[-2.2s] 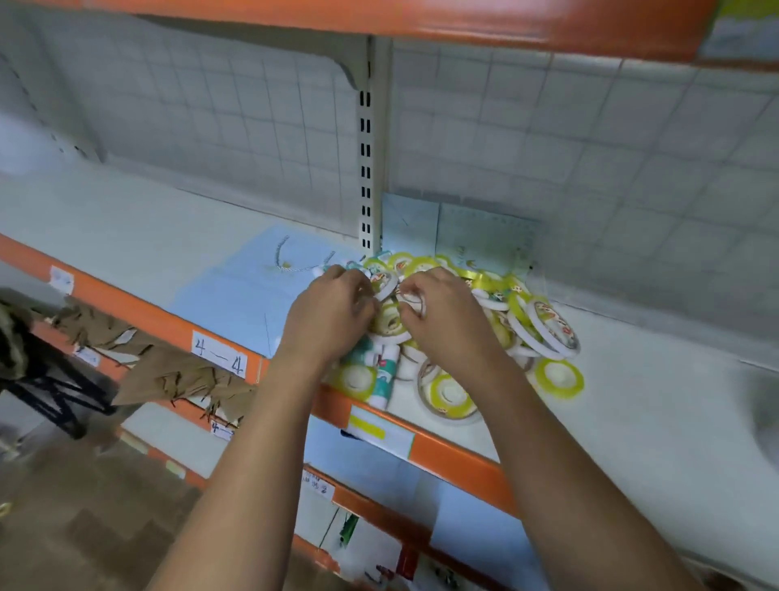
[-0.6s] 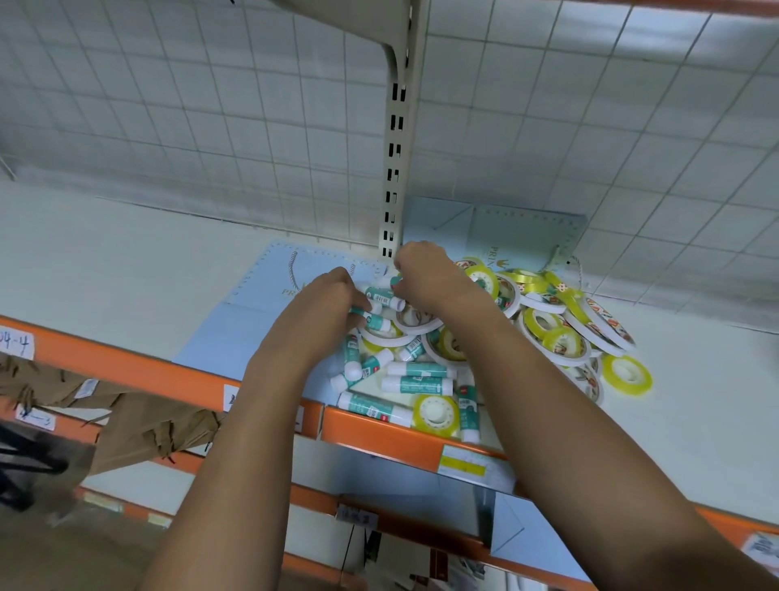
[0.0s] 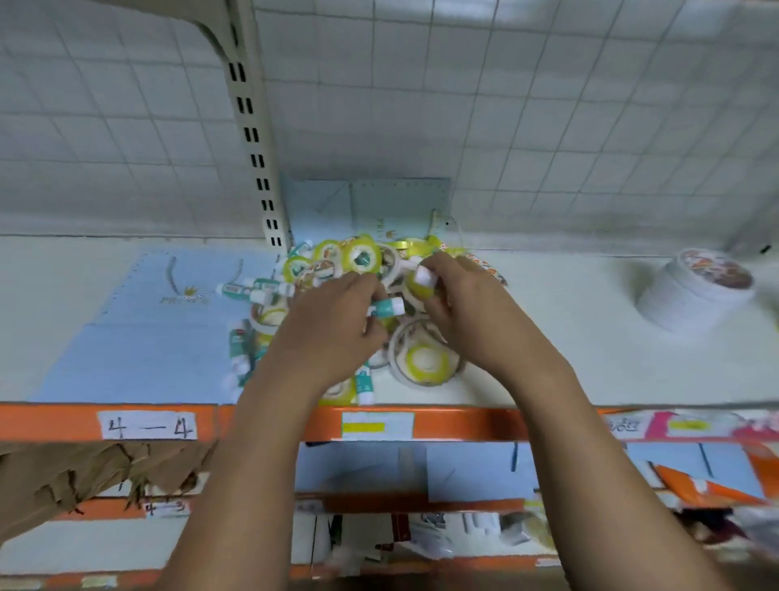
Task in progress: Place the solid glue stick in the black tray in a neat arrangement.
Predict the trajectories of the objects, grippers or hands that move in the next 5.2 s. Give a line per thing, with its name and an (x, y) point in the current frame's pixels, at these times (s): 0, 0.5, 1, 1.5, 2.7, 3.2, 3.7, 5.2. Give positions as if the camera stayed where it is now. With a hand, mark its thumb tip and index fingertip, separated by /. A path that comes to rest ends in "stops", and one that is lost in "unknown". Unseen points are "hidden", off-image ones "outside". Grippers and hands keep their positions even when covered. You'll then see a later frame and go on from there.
teal glue stick with white cap: (386, 308) outside outside outside outside outside outside outside
teal glue stick with white cap: (425, 277) outside outside outside outside outside outside outside
left hand: (379, 316)/(385, 298) outside outside outside outside outside outside outside
right hand: (427, 294)/(422, 271) outside outside outside outside outside outside outside

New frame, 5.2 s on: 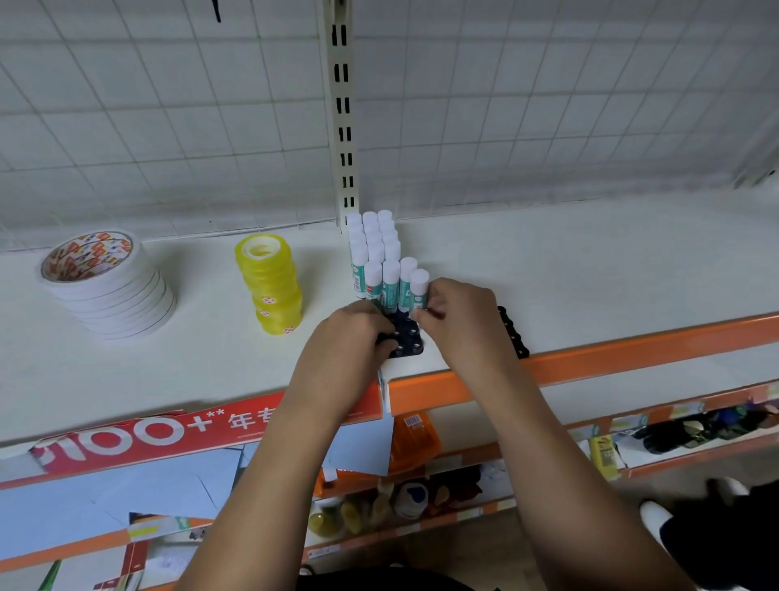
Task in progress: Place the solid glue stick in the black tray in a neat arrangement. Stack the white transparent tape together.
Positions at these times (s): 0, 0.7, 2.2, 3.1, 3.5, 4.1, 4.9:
left hand: (394, 337)/(397, 326) (391, 339)/(397, 339) outside outside outside outside outside
right hand: (415, 309)/(423, 310) (406, 312)/(414, 310) outside outside outside outside outside

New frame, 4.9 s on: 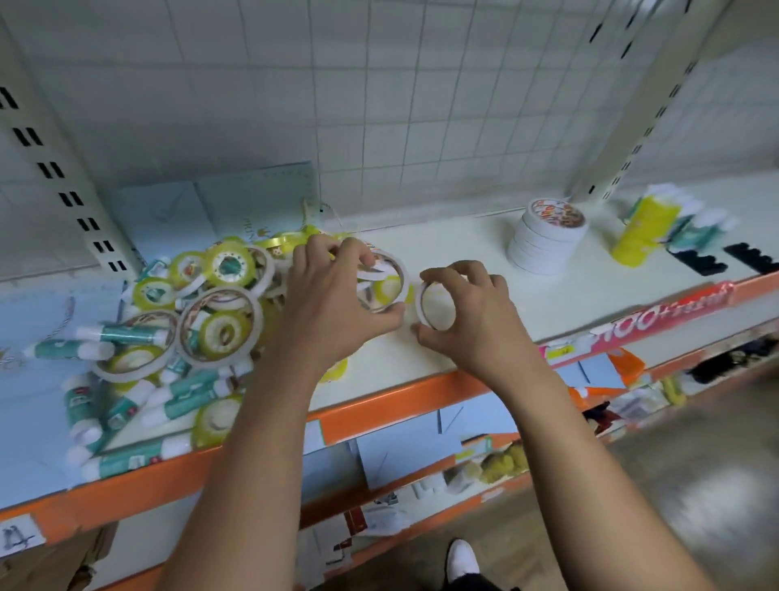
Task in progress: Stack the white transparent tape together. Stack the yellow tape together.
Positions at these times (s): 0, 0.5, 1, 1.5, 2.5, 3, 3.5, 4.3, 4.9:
thin white tape roll: (379, 280) (489, 214) (507, 197) (573, 207) (561, 207) stops
thin white tape roll: (438, 305) (556, 203) (552, 208) (571, 218) (563, 217) (554, 218) (555, 216) hidden hidden
left hand: (400, 311)/(370, 267) (506, 236)/(486, 201) (524, 216)/(501, 186) (587, 227)/(566, 188) (570, 242)/(531, 221) (556, 256)/(516, 244) (547, 263)/(510, 251) (372, 320)/(362, 313) (233, 289)/(228, 286)
right hand: (413, 329)/(424, 275) (533, 230)/(531, 182) (540, 234)/(526, 187) (586, 242)/(576, 203) (574, 245)/(573, 224) (564, 260)/(578, 242) (567, 263)/(590, 256) (399, 305)/(395, 311) (281, 281)/(275, 286)

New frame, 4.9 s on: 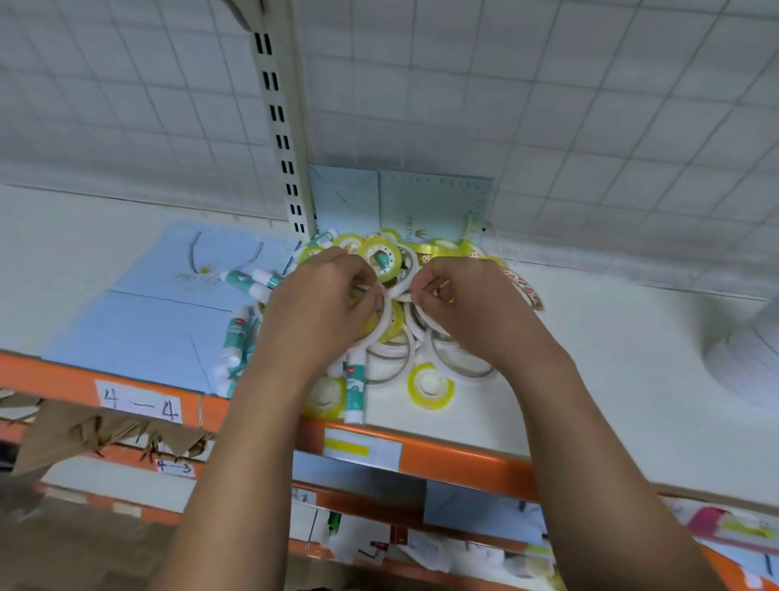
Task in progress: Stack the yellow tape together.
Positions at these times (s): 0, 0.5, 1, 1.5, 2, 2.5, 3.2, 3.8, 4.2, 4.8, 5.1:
small yellow tape roll: (381, 258) (387, 258) (386, 255) (383, 252) (386, 268) (497, 323) outside outside outside outside outside
small yellow tape roll: (425, 252) (428, 249) (432, 245) (426, 247) (433, 250) (557, 338) outside outside outside outside outside
left hand: (377, 285)/(373, 280) (392, 261)/(393, 230) (393, 269)/(388, 232) (393, 267)/(391, 234) (397, 283)/(393, 250) (514, 342)/(509, 303) outside outside outside outside outside
right hand: (421, 292)/(414, 295) (428, 252)/(418, 255) (423, 243)/(422, 235) (413, 254)/(410, 240) (421, 268)/(429, 251) (539, 346)/(540, 310) outside outside outside outside outside

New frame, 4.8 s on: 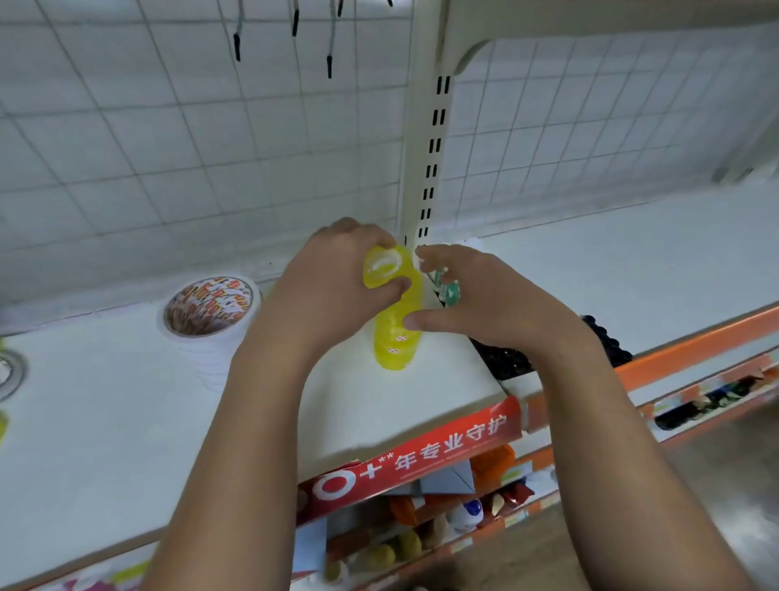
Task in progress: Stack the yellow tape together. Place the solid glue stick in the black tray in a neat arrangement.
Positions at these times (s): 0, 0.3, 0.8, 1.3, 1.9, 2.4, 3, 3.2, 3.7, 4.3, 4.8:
small yellow tape roll: (386, 266) (399, 273) (399, 273) (400, 270) (391, 271) (366, 238) stops
small yellow tape roll: (399, 283) (399, 283) (398, 288) (400, 285) (391, 285) (368, 251) stops
left hand: (407, 281)/(396, 242) (419, 296)/(400, 242) (397, 305)/(384, 293) (394, 319)/(384, 303) (390, 361)/(377, 355) (359, 321)/(350, 324) (341, 341)/(346, 333) (307, 365)/(321, 358) outside outside outside
right hand: (405, 321)/(413, 248) (401, 323)/(409, 292) (402, 308)/(419, 293) (409, 325)/(417, 302) (405, 364)/(415, 352) (381, 322)/(393, 310) (399, 339)/(408, 338) (347, 360)/(350, 367) outside outside outside

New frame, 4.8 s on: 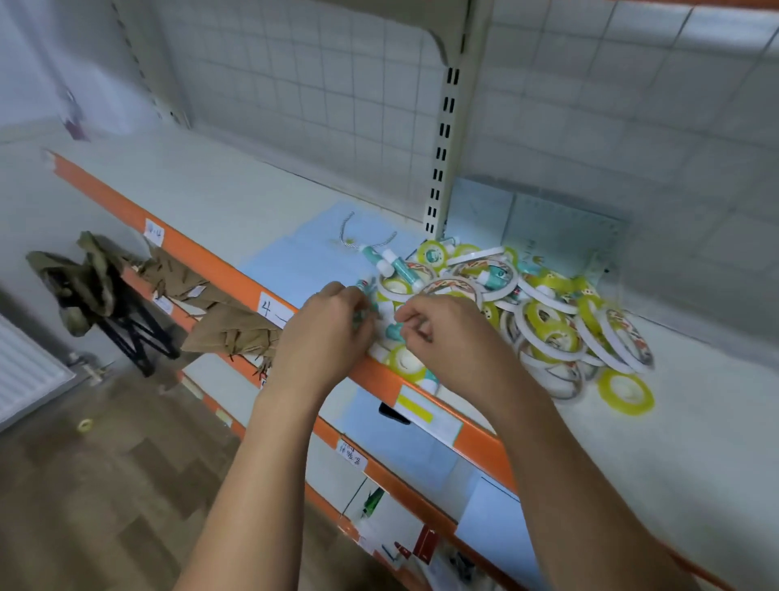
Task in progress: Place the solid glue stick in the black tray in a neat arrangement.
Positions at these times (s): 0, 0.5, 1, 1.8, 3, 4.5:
teal glue stick with white cap: hidden (341, 257) (325, 231) (550, 363) outside hidden
teal glue stick with white cap: (403, 268) (403, 268) (403, 260) (621, 416) outside outside
left hand: (371, 309)/(365, 305) (355, 275)/(356, 274) (356, 255)/(364, 250) (554, 378)/(573, 369) outside outside
right hand: (407, 326)/(396, 317) (403, 264)/(396, 255) (404, 265)/(404, 251) (614, 423)/(625, 398) outside outside

